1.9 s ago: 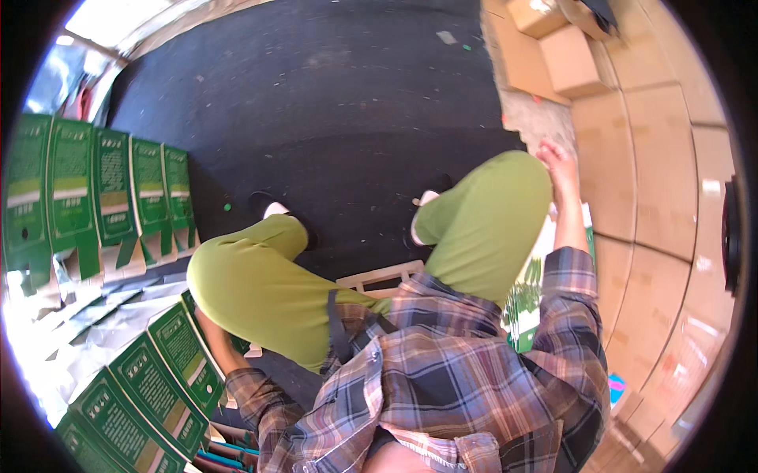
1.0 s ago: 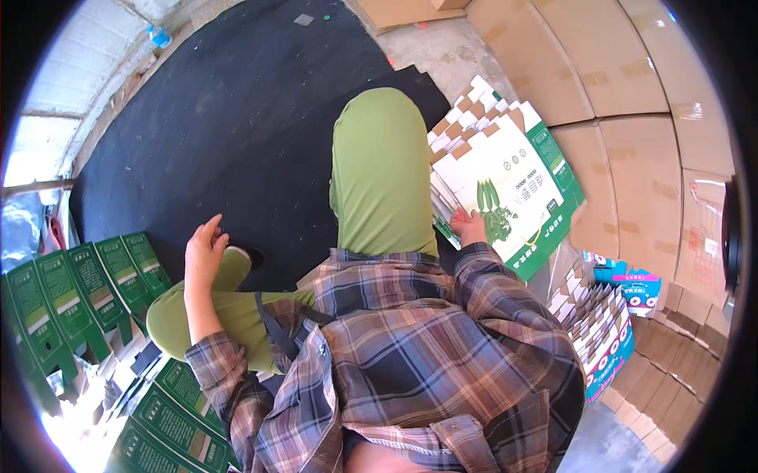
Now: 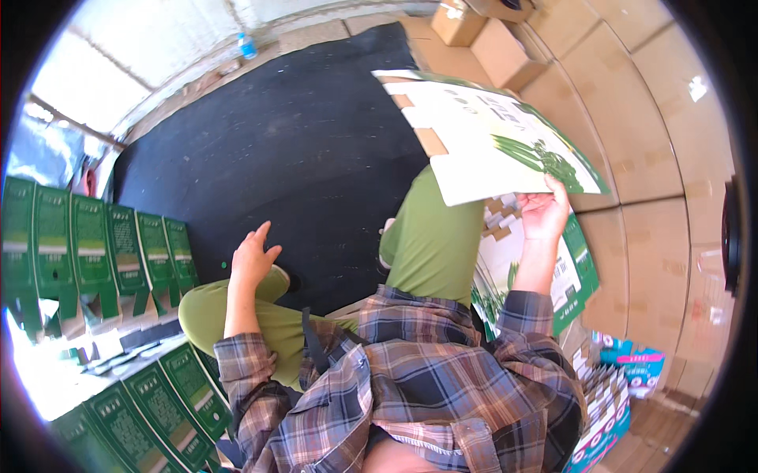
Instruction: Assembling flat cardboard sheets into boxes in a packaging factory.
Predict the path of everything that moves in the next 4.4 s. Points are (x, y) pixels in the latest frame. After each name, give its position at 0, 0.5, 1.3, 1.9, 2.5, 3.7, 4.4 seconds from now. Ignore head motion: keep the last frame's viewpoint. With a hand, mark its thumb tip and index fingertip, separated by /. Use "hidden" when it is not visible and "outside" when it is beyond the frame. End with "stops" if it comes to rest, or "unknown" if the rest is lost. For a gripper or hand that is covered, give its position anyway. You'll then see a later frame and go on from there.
green and white printed cardboard box: (491, 136) (303, 195) (298, 190) (284, 187) (285, 194) (270, 203) (282, 198)
left hand: (278, 248)/(268, 221) (181, 235)/(181, 226) (238, 236)/(231, 225) (203, 230)/(203, 225) (227, 206)/(218, 174) (200, 256)/(178, 226) (273, 236)/(261, 208)
right hand: (551, 174)/(543, 169) (456, 117)/(439, 123) (360, 140)/(409, 92) (389, 138)/(387, 110) (395, 157)/(391, 144) (366, 170)/(358, 151) (365, 192)/(343, 156)

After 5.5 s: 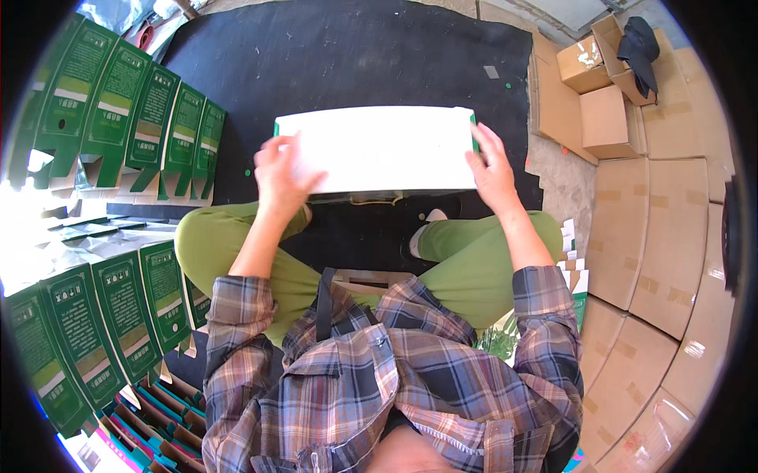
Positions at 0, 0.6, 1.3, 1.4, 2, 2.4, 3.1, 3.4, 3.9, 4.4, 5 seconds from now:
green and white printed cardboard box: (377, 151) (382, 146) (380, 140) (379, 142) (374, 141) (376, 142) (376, 141) (373, 142) (363, 115) (267, 23) (252, 130)
left hand: (315, 161)/(300, 127) (260, 135)/(277, 132) (291, 146)/(290, 142) (292, 143)/(289, 134) (304, 148)/(291, 128) (331, 174)/(328, 135) (337, 182)/(334, 135) (337, 184)/(332, 141) (342, 163)/(318, 128) (244, 67)/(249, 64) (261, 156)/(269, 156)
right hand: (460, 150)/(467, 124) (501, 122)/(478, 124) (472, 147)/(466, 146) (473, 138)/(468, 140) (456, 127)/(450, 124) (437, 180)/(440, 134) (435, 177)/(427, 132) (447, 168)/(447, 133) (475, 159)/(476, 138) (470, 150)/(469, 129) (391, 144)/(391, 128)

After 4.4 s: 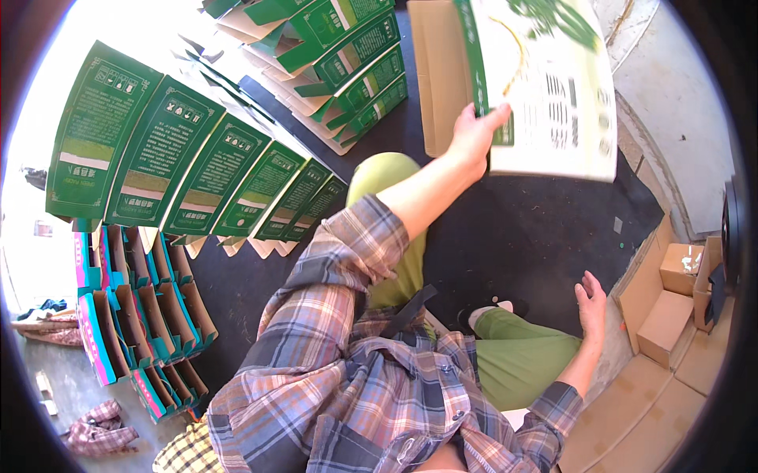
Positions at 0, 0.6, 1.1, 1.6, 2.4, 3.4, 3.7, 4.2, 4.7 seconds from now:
green and white printed cardboard box: (527, 83) (432, 139) (426, 142) (420, 139) (378, 145) (394, 113) stops
green and white printed cardboard box: (521, 440) (521, 440) (521, 440) (521, 440) (521, 440) (521, 440) (521, 440) (501, 446) (503, 449)
left hand: (507, 105)/(503, 103) (431, 165)/(434, 170) (426, 169)/(430, 173) (421, 168)/(419, 171) (367, 159)/(374, 160) (455, 136)/(467, 122) (508, 429)/(567, 426) outside (541, 266)/(550, 264)
right hand: (578, 284)/(587, 269) (532, 238)/(537, 227) (469, 165)/(484, 159) (463, 168)/(474, 158) (430, 169)/(434, 164) (612, 289)/(613, 274) (608, 385)/(611, 378) (479, 414)/(477, 411) (487, 433)/(487, 424)

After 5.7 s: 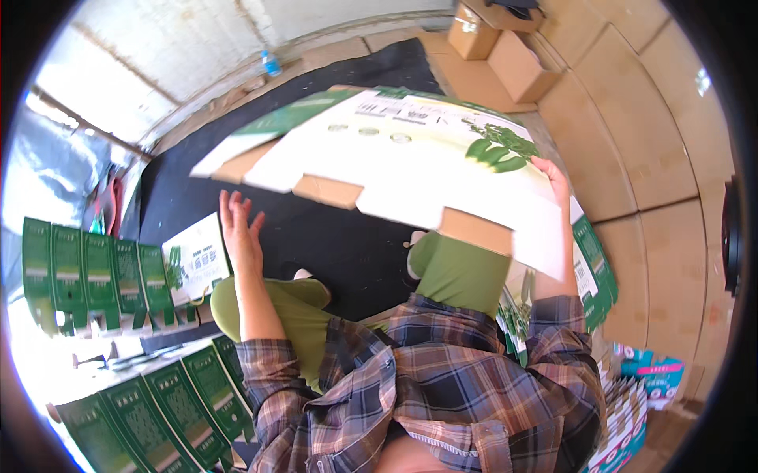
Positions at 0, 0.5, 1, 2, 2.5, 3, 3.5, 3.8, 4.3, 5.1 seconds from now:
green and white printed cardboard box: (397, 160) (337, 186) (351, 200) (325, 193) (337, 191) (339, 199) (319, 205) (326, 205) (325, 203) (334, 222)
left hand: (234, 204)/(225, 194) (214, 223)/(218, 211) (279, 236)/(274, 223) (224, 234)/(197, 220) (260, 218)/(238, 178) (295, 240)/(286, 215) (274, 230)/(261, 212) (250, 246)/(237, 217) (302, 232)/(291, 212) (251, 223)/(249, 220)
right hand: (534, 156)/(515, 150) (454, 138)/(443, 151) (422, 143)/(454, 120) (429, 163)/(420, 128) (433, 175)/(425, 161) (430, 174)/(423, 159) (400, 178)/(394, 163) (400, 174)/(394, 162) (393, 198)/(380, 166) (416, 154)/(415, 159)

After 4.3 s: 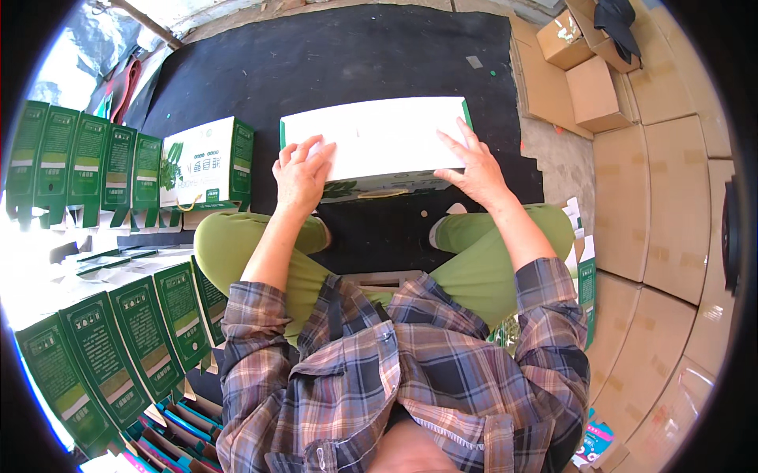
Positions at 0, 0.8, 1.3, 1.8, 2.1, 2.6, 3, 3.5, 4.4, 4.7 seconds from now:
green and white printed cardboard box: (374, 144) (373, 168) (391, 140) (378, 132) (378, 145) (382, 158) (385, 166) (381, 160) (388, 156) (390, 156)
left hand: (333, 166)/(330, 140) (279, 138)/(276, 133) (265, 140)/(284, 144) (290, 158)/(296, 155) (293, 166)/(297, 162) (297, 155)/(292, 154) (316, 190)/(299, 154) (319, 176)/(306, 152) (351, 197)/(349, 157) (354, 197)/(354, 155)
right hand: (445, 167)/(444, 130) (481, 133)/(474, 136) (499, 121)/(481, 127) (469, 149)/(463, 143) (464, 165)/(462, 157) (475, 145)/(469, 150) (463, 172)/(469, 149) (459, 140)/(456, 141) (444, 190)/(435, 150) (446, 192)/(436, 151)

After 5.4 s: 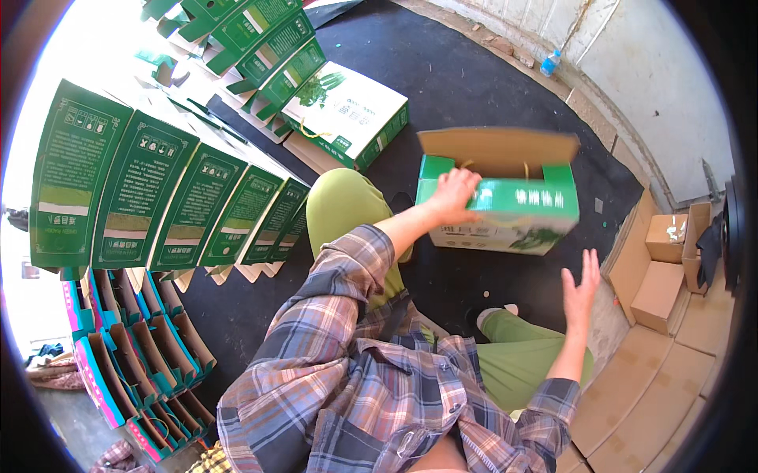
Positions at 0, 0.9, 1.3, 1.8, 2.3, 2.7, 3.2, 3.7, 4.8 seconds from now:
green and white printed cardboard box: (497, 195) (333, 95) (335, 92) (349, 100) stops
green and white printed cardboard box: (524, 427) (524, 427) (524, 427) (524, 427) (507, 426) (504, 427) (527, 430) (620, 336) (550, 258)
left hand: (475, 215)/(478, 173) (307, 113)/(316, 114) (305, 109)/(314, 118) (396, 113)/(402, 94) (432, 222)/(447, 204) (432, 226)/(447, 210) (435, 230)/(453, 214) (444, 215)/(461, 194) (449, 164)/(446, 151)
right hand: (568, 272)/(587, 250) (601, 351)/(598, 347) (598, 347)/(596, 344) (596, 356)/(591, 347) (478, 392)/(475, 391) (481, 402)/(476, 395) (534, 419)/(532, 413) (595, 400)/(597, 389) (594, 283)/(590, 285)

